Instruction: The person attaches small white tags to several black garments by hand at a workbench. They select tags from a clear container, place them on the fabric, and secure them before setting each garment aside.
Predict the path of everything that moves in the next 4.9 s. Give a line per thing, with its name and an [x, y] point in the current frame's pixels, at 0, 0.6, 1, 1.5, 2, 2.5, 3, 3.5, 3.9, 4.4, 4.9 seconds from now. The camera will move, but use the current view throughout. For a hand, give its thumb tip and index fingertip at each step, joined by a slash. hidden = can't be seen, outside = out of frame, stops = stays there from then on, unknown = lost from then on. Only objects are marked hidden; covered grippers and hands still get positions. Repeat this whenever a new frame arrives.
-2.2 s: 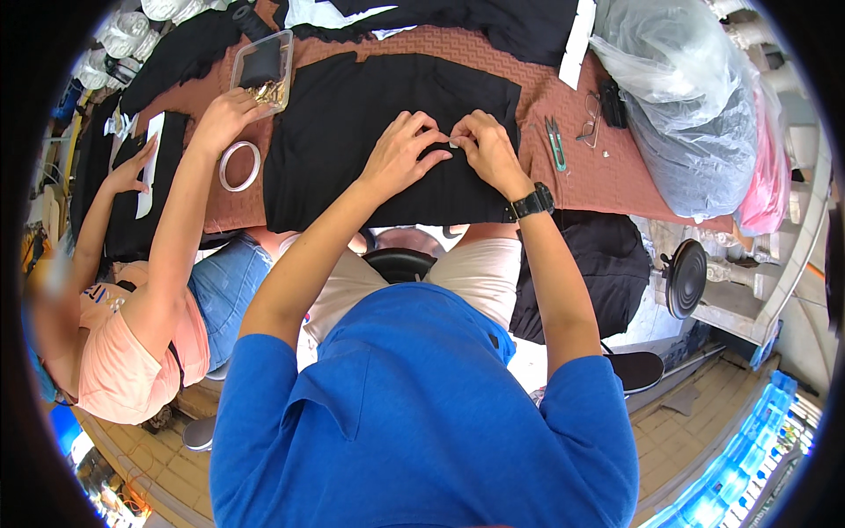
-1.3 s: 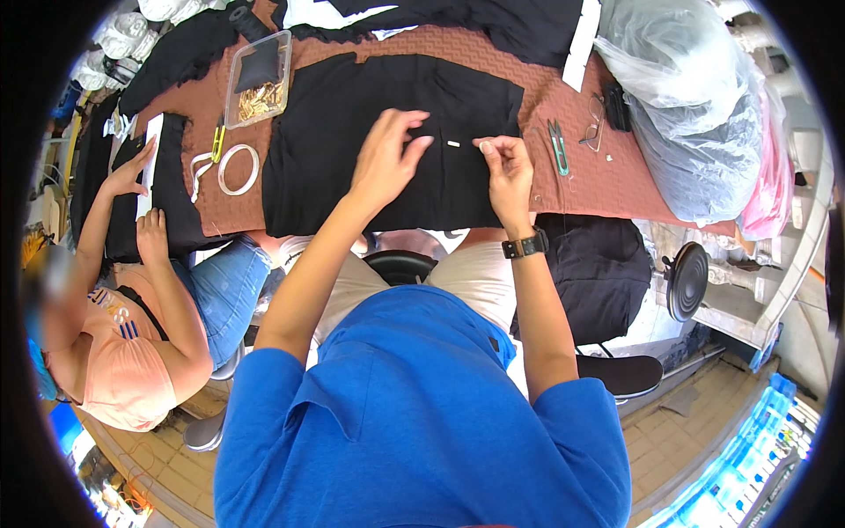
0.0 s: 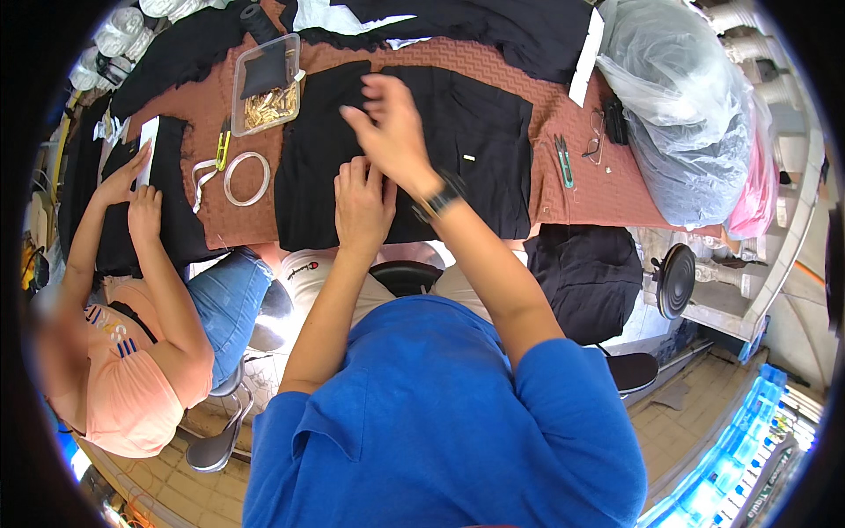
black garment panel with gold tag: [403, 152] [403, 152] [411, 154] [400, 159] [367, 199] [453, 229] [481, 190] [532, 178] [620, 213] [634, 253] [616, 223]
left hand: [391, 181]/[383, 165] [449, 171]/[452, 145] [433, 234]/[436, 215] [417, 228]/[415, 209] [344, 209]/[366, 194] [318, 188]/[363, 178] [364, 179]/[347, 150] [232, 75]/[243, 63] outside [242, 28]/[246, 7] [274, 13]/outside
right hand: [349, 115]/[368, 83] [512, 185]/[516, 177] [522, 184]/[522, 184] [458, 241]/[454, 222] [507, 275]/[509, 169] [606, 147]/[581, 133] [594, 165]/[590, 154] [718, 200]/[705, 183] [759, 278]/[763, 247] [762, 294]/[775, 275] [784, 252]/[787, 242]

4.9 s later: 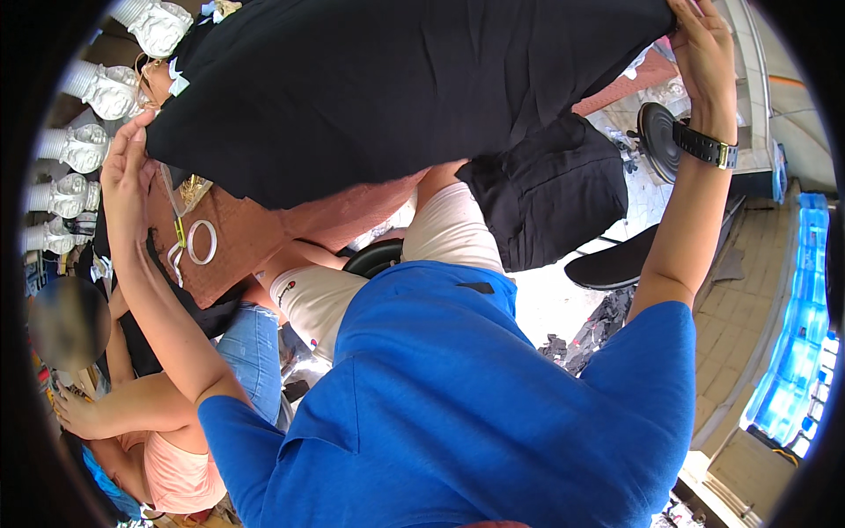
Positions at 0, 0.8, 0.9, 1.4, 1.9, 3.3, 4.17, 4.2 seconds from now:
black garment panel with gold tag: [403, 82] [532, 233] [557, 238] [592, 153] [553, 189] [518, 191] stops
black garment panel with scoop neckline: [306, 17] [306, 17] [306, 17] [306, 17] [306, 17] [280, 22] outside outside
left hand: [141, 133]/[154, 114] [294, 324]/[301, 311] [352, 270]/[365, 238] [519, 197]/[513, 186] [522, 276]/[527, 275] [280, 185]/[274, 189] [231, 47]/[184, 49] [229, 19]/[176, 25]
right hand: outside [761, 176]/[761, 164] [763, 187]/[763, 175] [723, 120]/[719, 119] [648, 189]/[654, 183] [222, 87]/[226, 71] unknown

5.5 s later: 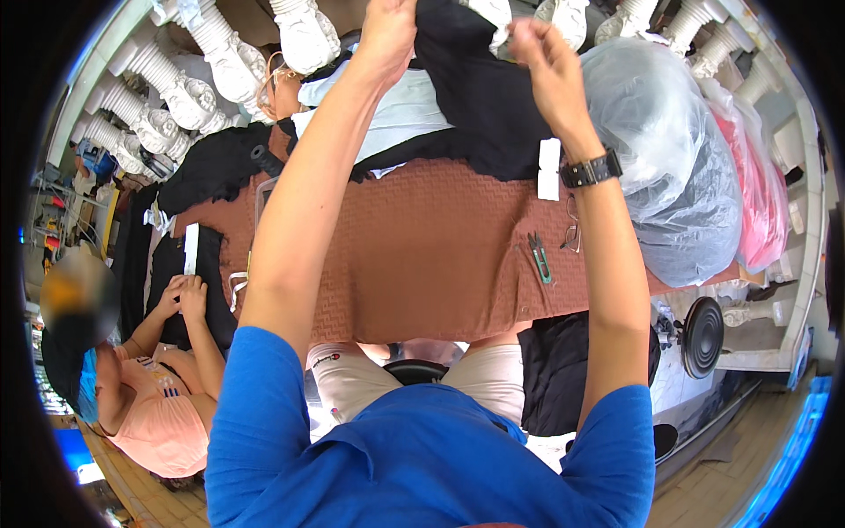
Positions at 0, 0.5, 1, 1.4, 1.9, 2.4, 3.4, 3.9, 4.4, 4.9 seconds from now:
black garment panel with scoop neckline: [478, 86] [355, 236] [252, 480] [421, 257] [431, 269] [420, 278] [364, 410] [369, 336] [405, 303] [407, 318]
right hand: [519, 35]/[515, 36] outside [433, 437]/[420, 423] [480, 188]/[482, 182] [538, 301]/[552, 289] [506, 330]/[516, 323] [603, 286]/[553, 257] [664, 264]/[647, 208] [548, 391]/[547, 368] [541, 418]/[552, 414]

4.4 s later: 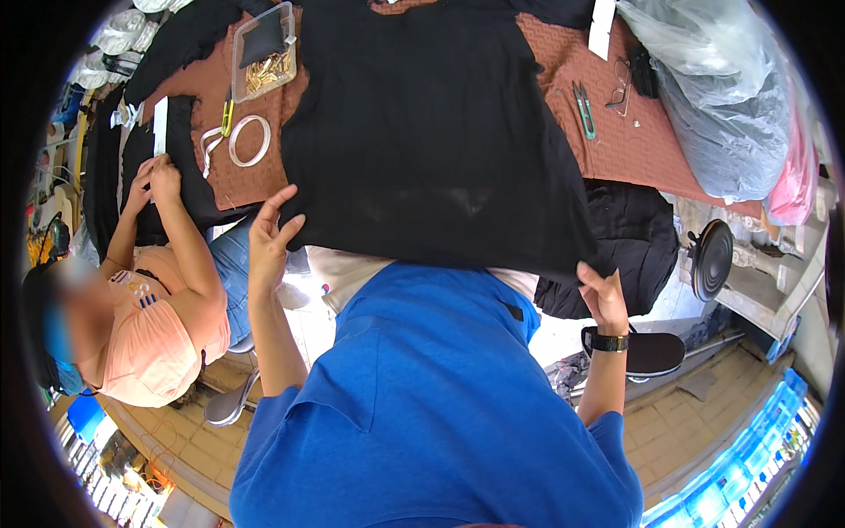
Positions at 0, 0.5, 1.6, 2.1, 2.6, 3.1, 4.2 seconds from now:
black garment panel with scoop neckline: [422, 139] [417, 166] [435, 140] [432, 139] [428, 149] stops
white notched paper template: [602, 24] [602, 24] [602, 24] [602, 24] [623, 8] [450, 78] [469, 71]
left hand: [302, 219]/[293, 189] [315, 261]/[309, 237] [350, 12]/[341, 14] [515, 65]/[517, 46] [541, 74]/[533, 38] [419, 45]/[413, 34] [460, 133]/[467, 102]
right hand: [582, 267]/[579, 240] [559, 298]/[570, 296] [518, 21]/[523, 17] [518, 17]/[525, 13] [607, 29]/[616, 24] [444, 125]/[457, 94] [492, 34]/[493, 17]

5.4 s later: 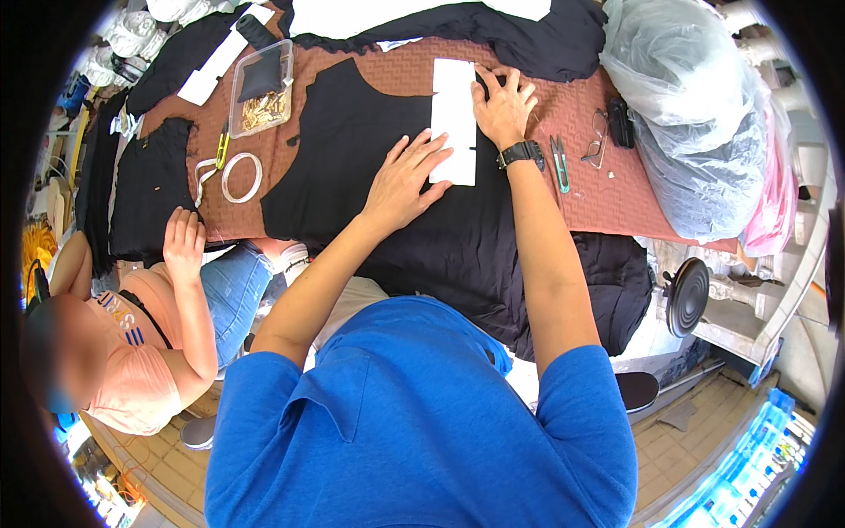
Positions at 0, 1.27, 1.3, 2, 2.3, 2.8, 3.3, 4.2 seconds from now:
right hand: [477, 86]/[480, 69] [470, 84]/[479, 63] [470, 84]/[478, 62] [471, 84]/[479, 63] [472, 87]/[481, 64] [302, 93]/[289, 92] [271, 104]/[265, 104] [425, 105]/[433, 83]

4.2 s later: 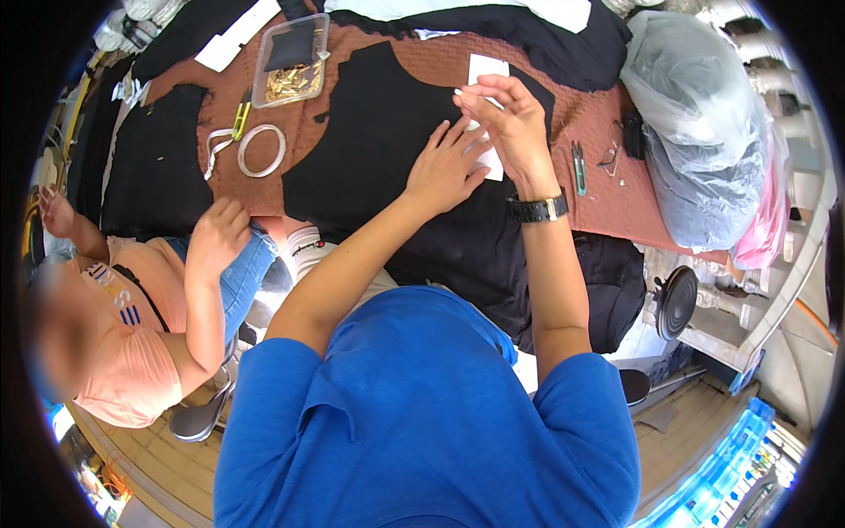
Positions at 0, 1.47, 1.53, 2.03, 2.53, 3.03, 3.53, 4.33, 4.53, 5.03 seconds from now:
small gold tag with white backing: [458, 91] [517, 151] [518, 152] [502, 144] stops
right hand: [470, 98]/[478, 77] [520, 159]/[545, 132] [520, 159]/[546, 133] [509, 144]/[524, 127] [506, 140]/[518, 122] stops

